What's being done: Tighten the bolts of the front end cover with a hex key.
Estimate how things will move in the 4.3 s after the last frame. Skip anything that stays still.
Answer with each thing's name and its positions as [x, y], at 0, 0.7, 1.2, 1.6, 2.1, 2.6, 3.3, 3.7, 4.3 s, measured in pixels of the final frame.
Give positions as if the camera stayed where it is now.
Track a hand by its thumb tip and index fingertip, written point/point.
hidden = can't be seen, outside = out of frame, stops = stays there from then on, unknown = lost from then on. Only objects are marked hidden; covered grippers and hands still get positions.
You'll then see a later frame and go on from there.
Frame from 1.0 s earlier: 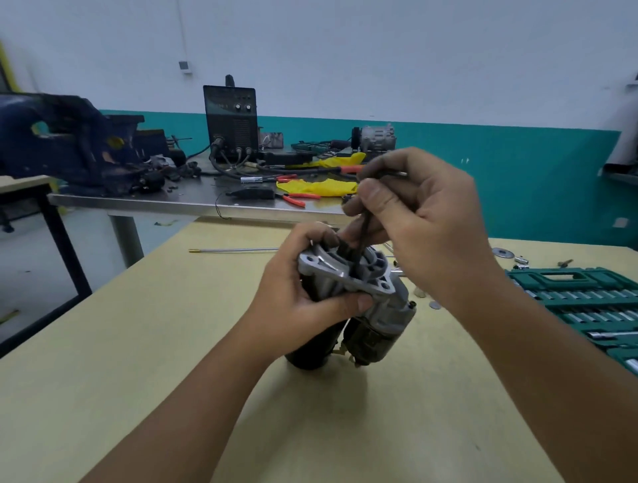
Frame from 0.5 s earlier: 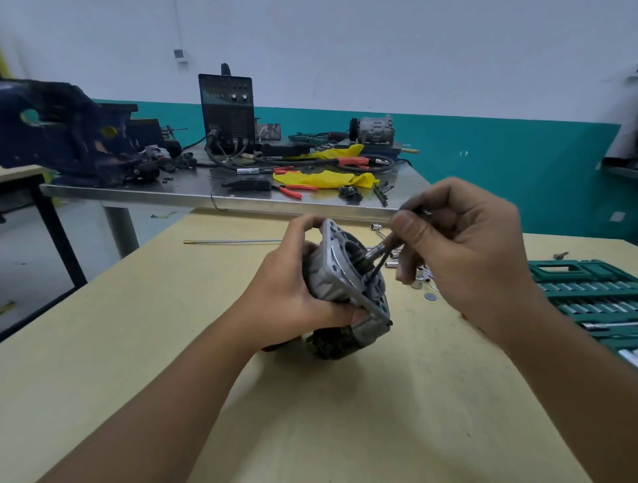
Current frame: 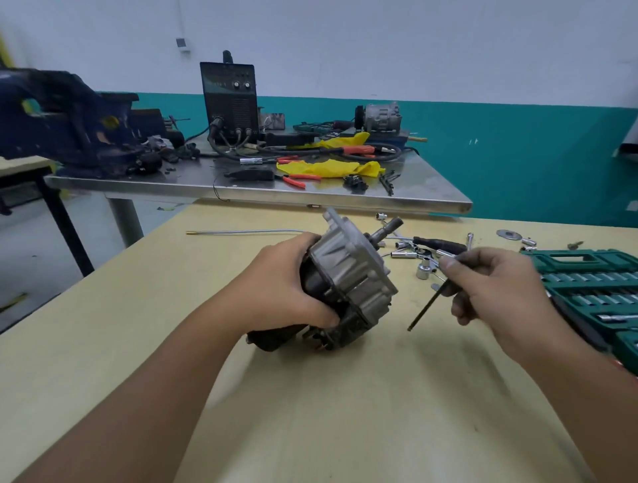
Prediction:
black and silver starter motor: [331, 284] [281, 261] [336, 275] [428, 250] [495, 235] [435, 259] [422, 226] [401, 231] [337, 273]
black hex key: [431, 303] [420, 343] stops
left hand: [339, 318]/[341, 257] [277, 227]/[305, 237] [358, 267]/[347, 258] [333, 228]/[354, 243] [361, 270]/[365, 262] [419, 290]/[389, 248] [437, 276]/[396, 225] [410, 259]/[379, 230] [361, 266]/[350, 278]
right hand: [443, 259]/[446, 270] [432, 295]/[439, 300] [377, 234]/[354, 244] [438, 243]/[402, 249] [527, 219]/[482, 213] [471, 221]/[458, 215] [443, 249]/[478, 212] [442, 247]/[460, 201] [395, 253]/[389, 287]

